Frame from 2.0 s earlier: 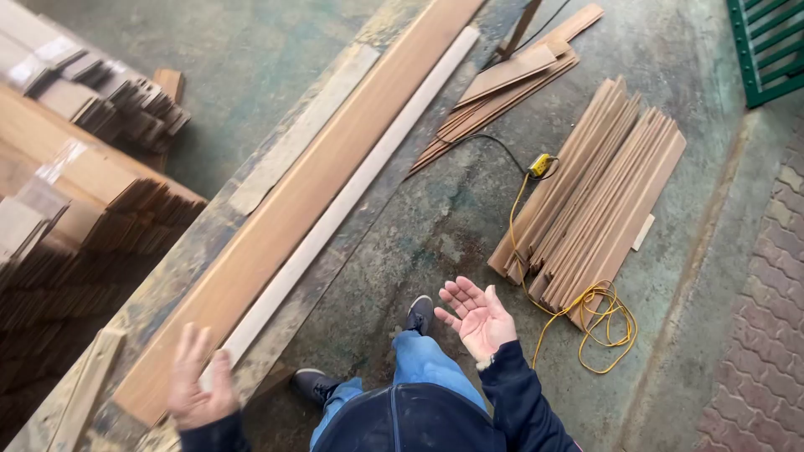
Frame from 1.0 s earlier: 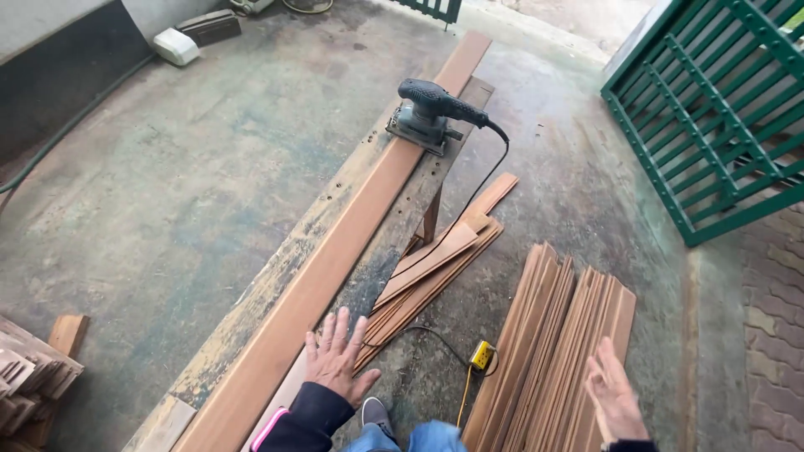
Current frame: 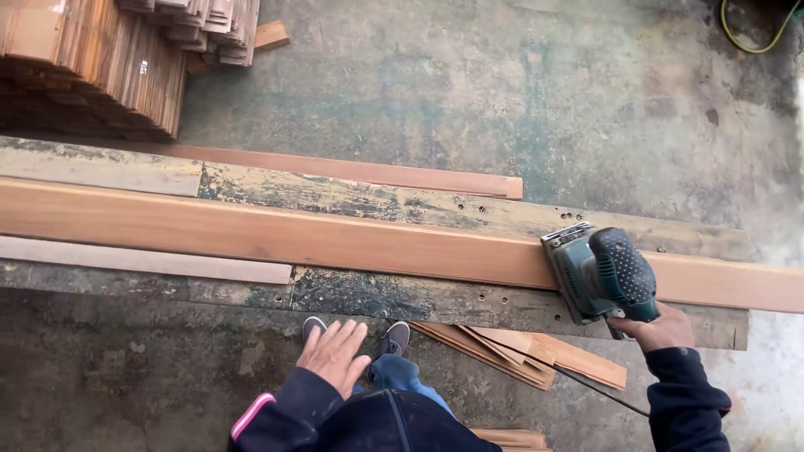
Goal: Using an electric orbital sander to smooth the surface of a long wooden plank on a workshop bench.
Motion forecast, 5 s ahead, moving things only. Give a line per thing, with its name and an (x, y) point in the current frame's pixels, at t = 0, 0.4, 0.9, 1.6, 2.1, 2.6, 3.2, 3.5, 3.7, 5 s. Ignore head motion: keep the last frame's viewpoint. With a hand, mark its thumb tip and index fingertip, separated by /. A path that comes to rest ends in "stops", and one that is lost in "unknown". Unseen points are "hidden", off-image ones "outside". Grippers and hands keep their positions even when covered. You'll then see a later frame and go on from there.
teal electric orbital sander: (603, 275) (520, 273) (493, 268) (460, 258) (426, 254) (391, 253) (343, 243) (326, 239) (319, 235) (214, 230)
left hand: (365, 361)/(360, 326) (479, 425)/(483, 401) (482, 420)/(475, 397) (472, 236)/(452, 238) (419, 226)/(410, 230) (373, 225)/(367, 234) (313, 211)/(309, 223) (283, 204)/(278, 218) (275, 202)/(270, 215) (150, 194)/(149, 207)
right hand: (616, 319)/(631, 320) (558, 305)/(567, 289) (533, 300)/(535, 275) (485, 285)/(485, 262) (451, 277)/(451, 257) (412, 275)/(413, 255) (359, 262)/(362, 244) (337, 256)/(340, 236) (328, 253)/(333, 235) (214, 247)/(225, 228)

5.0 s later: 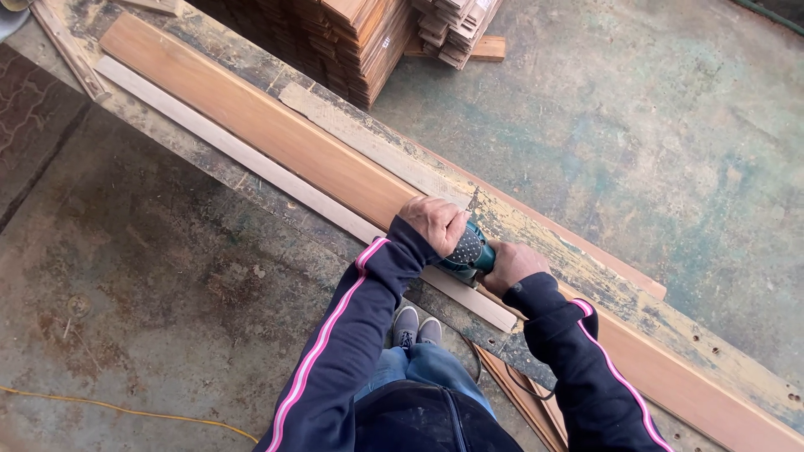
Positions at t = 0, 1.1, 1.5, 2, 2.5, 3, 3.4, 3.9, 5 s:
teal electric orbital sander: (457, 246) (361, 189) (332, 179) (311, 158) (291, 147) (246, 123) (214, 105) (176, 79) (173, 60)
left hand: (466, 215)/(453, 222) (360, 154)/(349, 162) (331, 142)/(320, 149) (308, 122)/(299, 130) (282, 108)/(277, 114) (235, 84)/(232, 91) (202, 66)/(204, 71) (165, 36)/(163, 48) (153, 17)/(164, 24)
right hand: (478, 275)/(488, 259) (381, 220)/(393, 206) (354, 210)/(368, 197) (331, 189)/(345, 175) (313, 177)/(324, 159) (265, 152)/(281, 139) (232, 136)/(249, 120) (201, 111)/(217, 97) (199, 89)/(208, 85)

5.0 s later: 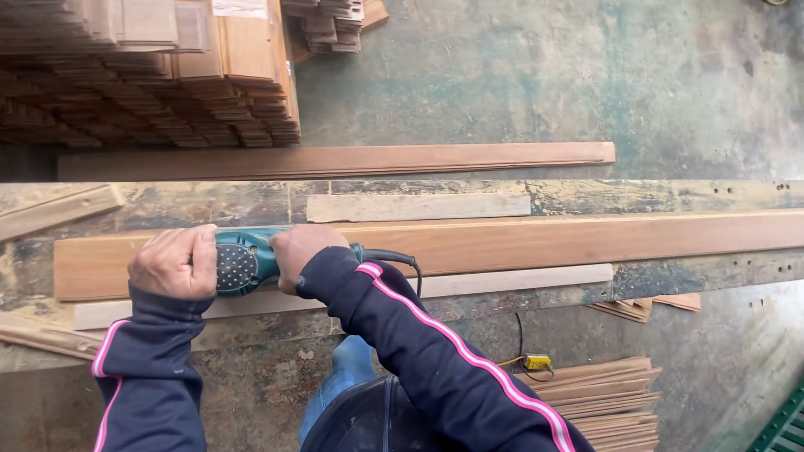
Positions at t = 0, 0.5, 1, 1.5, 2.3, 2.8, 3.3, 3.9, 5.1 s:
teal electric orbital sander: (246, 261) (408, 274) (551, 261) (645, 252) (624, 250) (583, 252) (527, 260) (444, 271) (211, 269)
left hand: (206, 232)/(212, 229) (390, 251)/(388, 255) (561, 237)/(551, 243) (676, 231)/(655, 241) (657, 230)/(637, 238) (606, 230)/(589, 237) (536, 234)/(521, 238) (441, 244)/(430, 250) (177, 237)/(173, 249)
right hand: (290, 271)/(288, 259) (440, 286)/(431, 270) (575, 271)/(560, 258) (660, 276)/(658, 256) (647, 269)/(644, 249) (605, 268)/(597, 247) (548, 271)/(541, 249) (472, 285)/(466, 259) (259, 286)/(264, 260)

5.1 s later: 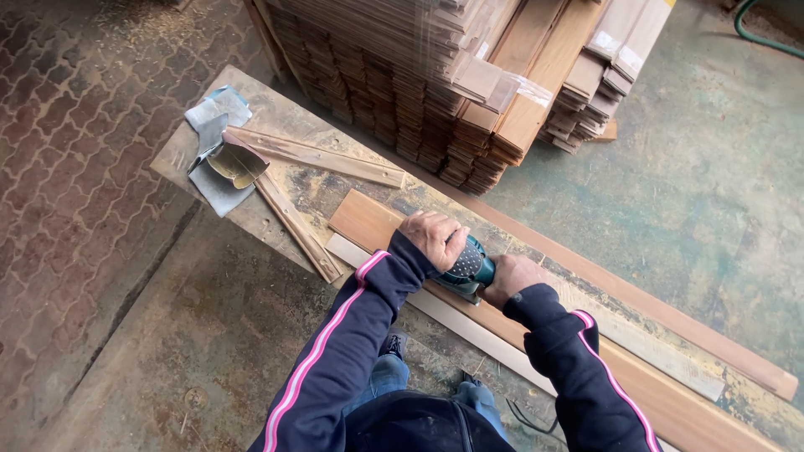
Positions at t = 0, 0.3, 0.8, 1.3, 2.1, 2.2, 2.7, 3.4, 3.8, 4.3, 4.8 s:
teal electric orbital sander: (460, 261) (410, 231) (384, 219) (510, 292) (569, 346) (543, 335) (397, 259) (427, 255) (502, 308) (373, 233) (361, 228)
left hand: (467, 231)/(454, 236) (413, 202)/(407, 206) (385, 184)/(376, 192) (527, 260)/(510, 262) (605, 340)/(585, 340) (574, 326)/(555, 326) (394, 227)/(381, 234) (433, 222)/(420, 231) (527, 295)/(509, 298) (369, 197)/(362, 207) (361, 189)/(351, 196)
right hand: (479, 292)/(487, 274) (435, 261)/(444, 247) (412, 248)/(420, 237) (525, 324)/(535, 306) (591, 393)/(615, 384) (566, 381)/(588, 369) (413, 288)/(425, 266) (447, 290)/(463, 274) (535, 352)/(557, 337) (390, 261)/(408, 244) (381, 254)/(394, 239)

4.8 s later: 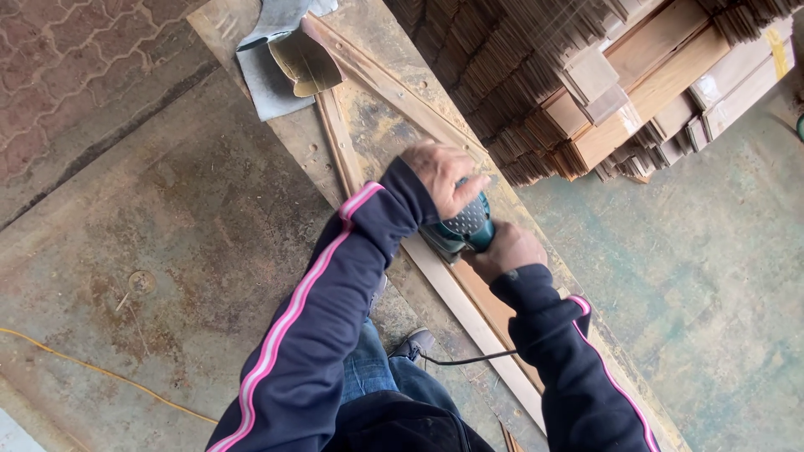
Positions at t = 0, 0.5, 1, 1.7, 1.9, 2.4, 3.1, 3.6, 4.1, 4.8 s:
teal electric orbital sander: (455, 217) (569, 366) (611, 405) (469, 223) (446, 185) (514, 278) (626, 421) (559, 344) (452, 196) (553, 313)
left hand: (484, 179)/(462, 178) (627, 372)/(596, 367) (678, 435)/(655, 423) (496, 184)/(472, 188) (473, 139)/(456, 141) (555, 255)/(528, 252) outside/(671, 445) (612, 350)/(584, 346) (479, 157)/(459, 156) (607, 305)/(584, 288)
right hand: (463, 253)/(480, 239) (582, 412)/(599, 396) outside/(645, 451) (473, 255)/(493, 242) (453, 221)/(474, 207) (520, 318)/(539, 304) outside (568, 393)/(590, 384) (461, 231)/(480, 219) (557, 352)/(574, 341)

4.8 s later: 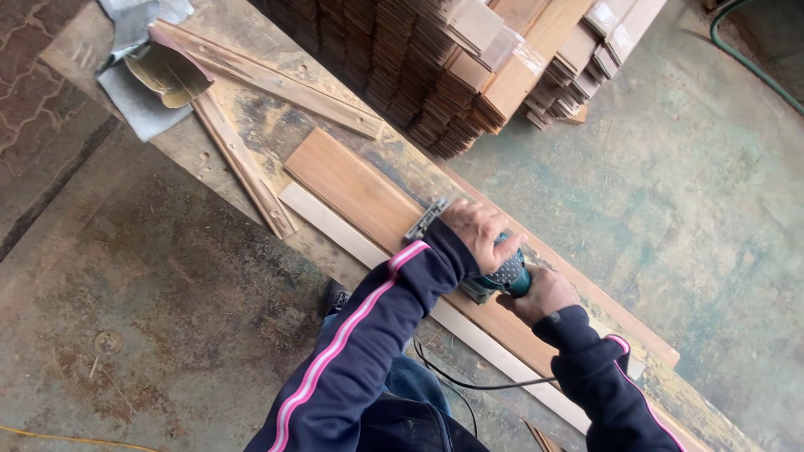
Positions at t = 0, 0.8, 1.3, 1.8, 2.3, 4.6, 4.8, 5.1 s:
teal electric orbital sander: (484, 261) (596, 368) (512, 303) (392, 203) (444, 237) (666, 421) outside outside
left hand: (521, 239)/(501, 229) (668, 394)/(641, 378) (558, 300)/(532, 294) (386, 171)/(384, 164) (427, 193)/(420, 192) unknown
right hand: (499, 299)/(516, 284) (617, 421)/(636, 414) (528, 345)/(543, 332) (406, 254)/(418, 236) (464, 275)/(468, 262) (665, 447)/(653, 430) outside outside

